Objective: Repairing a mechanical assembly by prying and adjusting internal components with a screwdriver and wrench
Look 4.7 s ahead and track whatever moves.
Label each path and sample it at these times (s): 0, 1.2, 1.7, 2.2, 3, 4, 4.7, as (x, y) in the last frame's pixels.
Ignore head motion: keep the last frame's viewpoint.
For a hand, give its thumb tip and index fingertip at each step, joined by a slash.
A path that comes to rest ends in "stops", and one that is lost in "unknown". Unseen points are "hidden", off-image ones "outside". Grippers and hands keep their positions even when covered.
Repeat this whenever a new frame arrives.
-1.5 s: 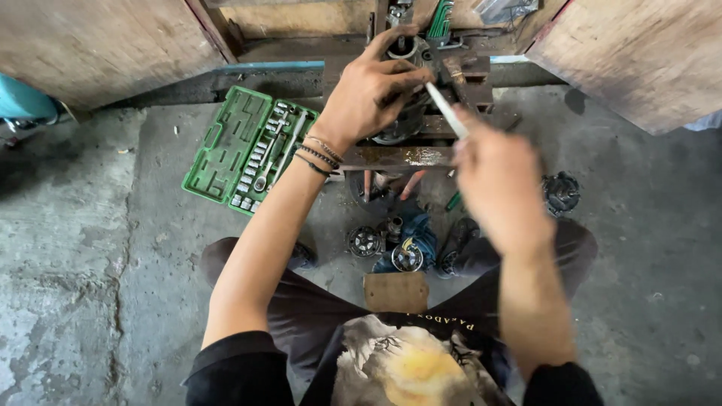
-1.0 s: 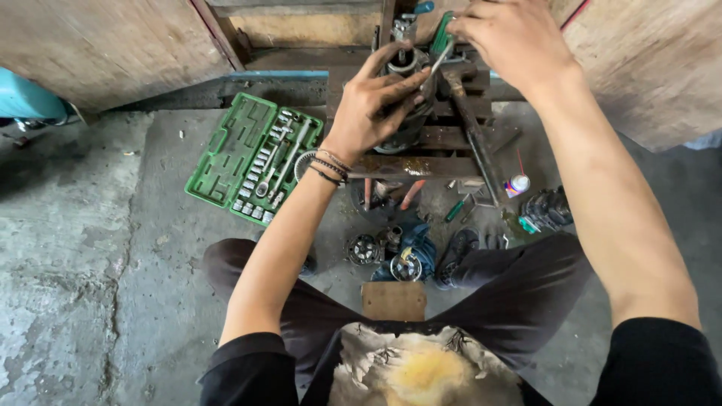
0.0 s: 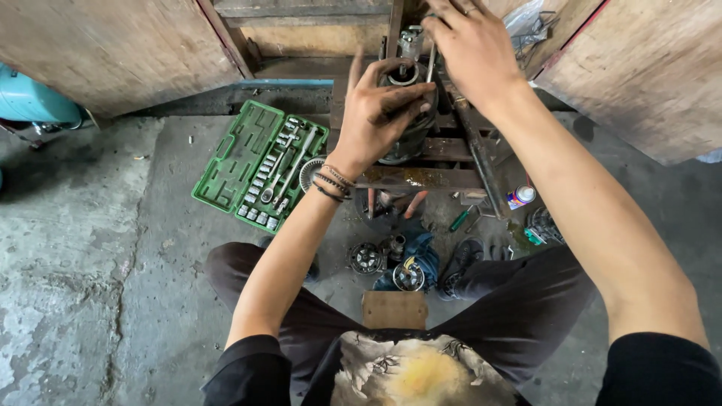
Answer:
silver L-shaped hex key: (433, 54) (457, 132) (446, 142) (441, 144) (434, 148) (469, 90) (425, 54)
left hand: (426, 106)/(433, 86) (424, 104)/(437, 94) (422, 103)/(433, 92) (418, 109)/(435, 94) (413, 112)/(435, 99) (413, 102)/(429, 85) (416, 111)/(419, 85)
right hand: (445, 37)/(431, 18) (469, 146)/(463, 150) (452, 160)/(452, 165) (445, 162)/(447, 164) (438, 166)/(441, 161) (489, 92)/(487, 78) (432, 34)/(423, 13)

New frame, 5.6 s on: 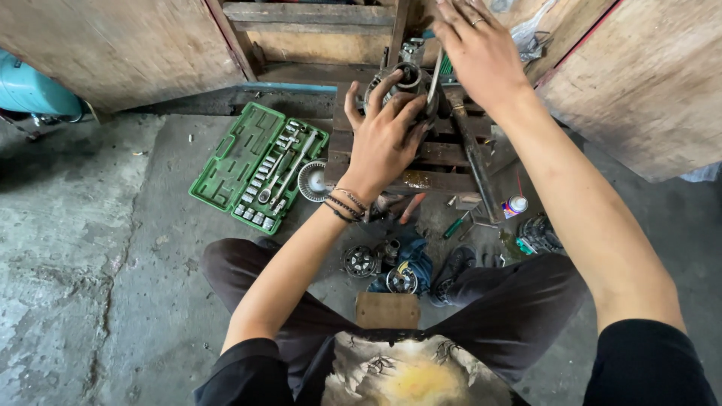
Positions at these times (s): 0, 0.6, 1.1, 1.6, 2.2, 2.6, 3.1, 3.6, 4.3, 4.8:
silver L-shaped hex key: (438, 65) (500, 101) (473, 142) (464, 148) (444, 160) (431, 164) (442, 155) (469, 82) (448, 59) (473, 145)
left hand: (423, 123)/(423, 97) (433, 97)/(429, 56) (426, 118)/(449, 104) (435, 114)/(444, 101) (424, 119)/(442, 105) (418, 121)/(438, 106) (416, 115)/(440, 103) (429, 117)/(445, 93) (439, 101)/(446, 78) (435, 117)/(457, 105)
right hand: (441, 39)/(440, 21) (517, 126)/(523, 144) (488, 153)/(492, 170) (469, 162)/(473, 174) (444, 182)/(452, 183) (426, 182)/(433, 184) (444, 175)/(440, 159) (481, 75)/(484, 59) (464, 38)/(450, 25) (485, 158)/(483, 169)

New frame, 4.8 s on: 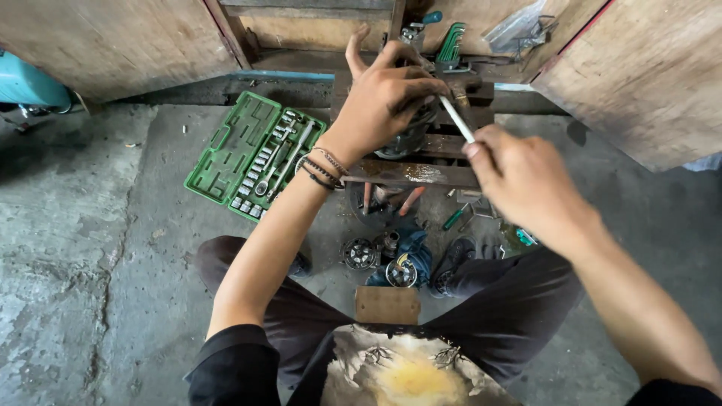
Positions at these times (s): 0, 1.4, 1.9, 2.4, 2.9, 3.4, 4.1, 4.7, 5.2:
silver L-shaped hex key: (465, 131) (432, 156) (478, 121) (453, 63) (446, 59) (446, 58) (477, 71) (459, 129) (454, 139)
left hand: (425, 102)/(448, 88) (424, 108)/(443, 94) (421, 103)/(447, 88) (423, 101)/(429, 87) (426, 104)/(427, 85) (425, 102)/(428, 87) (425, 82)/(431, 65) (427, 96)/(436, 83) (427, 100)/(447, 88)
right hand: (476, 144)/(475, 156) (424, 156)/(412, 167) (490, 137)/(481, 143) (470, 43)/(468, 28) (456, 35)/(454, 25) (457, 34)/(456, 24) (506, 67)/(502, 62) (466, 146)/(464, 142) (459, 154)/(455, 156)

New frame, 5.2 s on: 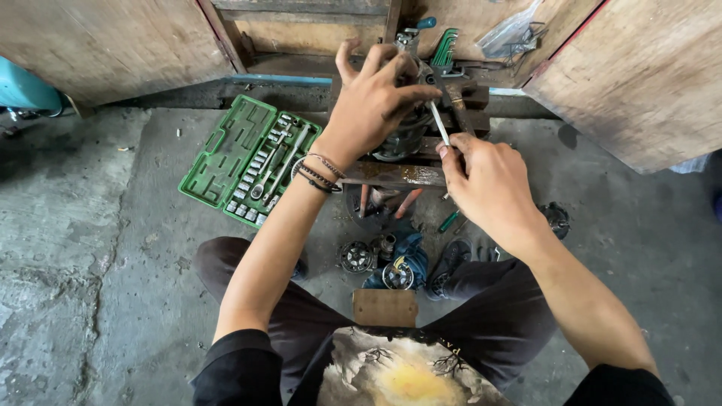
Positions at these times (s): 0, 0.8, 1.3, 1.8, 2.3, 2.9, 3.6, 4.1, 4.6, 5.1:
silver L-shaped hex key: (446, 139) (469, 85) (425, 56) (428, 54) (468, 73) (456, 133) (449, 140) (444, 143) (437, 149) (478, 95)
left hand: (419, 102)/(438, 90) (419, 98)/(426, 84) (424, 98)/(420, 88) (426, 97)/(422, 86) (418, 84)/(420, 72) (422, 100)/(434, 86) (419, 104)/(434, 88) (413, 110)/(435, 89) (410, 112)/(436, 89) (426, 99)/(433, 83)
right hand: (450, 153)/(447, 155) (488, 81)/(488, 75) (440, 34)/(420, 16) (443, 26)/(427, 12) (492, 70)/(491, 62) (463, 152)/(463, 150) (453, 161)/(453, 164) (441, 171)/(434, 166) (426, 171)/(416, 160) (500, 100)/(504, 89)

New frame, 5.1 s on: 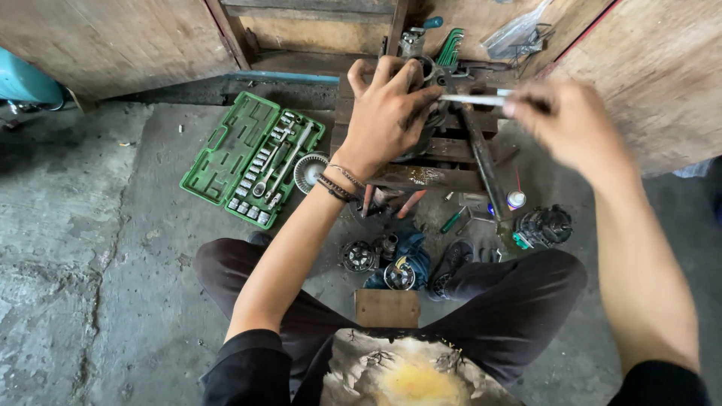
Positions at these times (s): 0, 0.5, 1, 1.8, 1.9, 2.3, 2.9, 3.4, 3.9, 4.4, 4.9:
silver L-shaped hex key: (485, 100) (439, 58) (478, 77) (467, 132) (464, 135) (449, 153) (449, 145) (432, 149) (449, 147) (479, 84) (443, 57)
left hand: (433, 104)/(440, 89) (429, 103)/(428, 84) (434, 91)/(436, 74) (433, 102)/(443, 88) (431, 103)/(442, 89) (424, 111)/(443, 92) (429, 106)/(441, 88) (428, 113)/(447, 93) (430, 111)/(443, 92) (431, 108)/(437, 88) (430, 111)/(428, 88)
right hand: (507, 107)/(511, 95) (452, 28)/(442, 10) (494, 74)/(494, 67) (468, 152)/(466, 152) (464, 159)/(460, 156) (440, 175)/(430, 163) (443, 157)/(423, 159) (421, 163)/(405, 165) (447, 161)/(432, 161) (500, 82)/(505, 67) (455, 34)/(446, 14)

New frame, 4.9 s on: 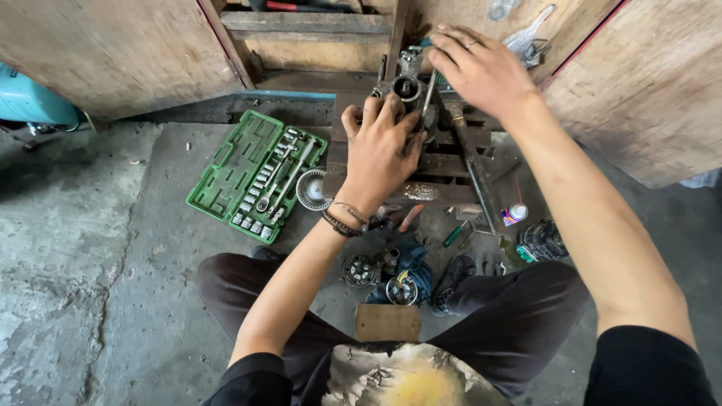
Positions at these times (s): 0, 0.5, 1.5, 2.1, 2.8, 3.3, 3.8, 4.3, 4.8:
silver L-shaped hex key: (432, 82) (423, 85) (437, 80) (473, 139) (455, 158) (437, 177) (471, 150) (448, 92) (432, 81)
left hand: (419, 134)/(417, 113) (420, 134)/(415, 113) (422, 122)/(421, 111) (434, 126)/(444, 109) (422, 129)/(435, 114) (417, 136)/(441, 116) (418, 135)/(438, 113) (430, 126)/(429, 112) (433, 121)/(430, 110)
right hand: (443, 61)/(434, 43) (424, 62)/(420, 44) (451, 69)/(445, 57) (484, 153)/(485, 155) (463, 175)/(456, 177) (430, 177)/(425, 186) (483, 163)/(473, 164) (463, 75)/(456, 58) (428, 63)/(421, 48)

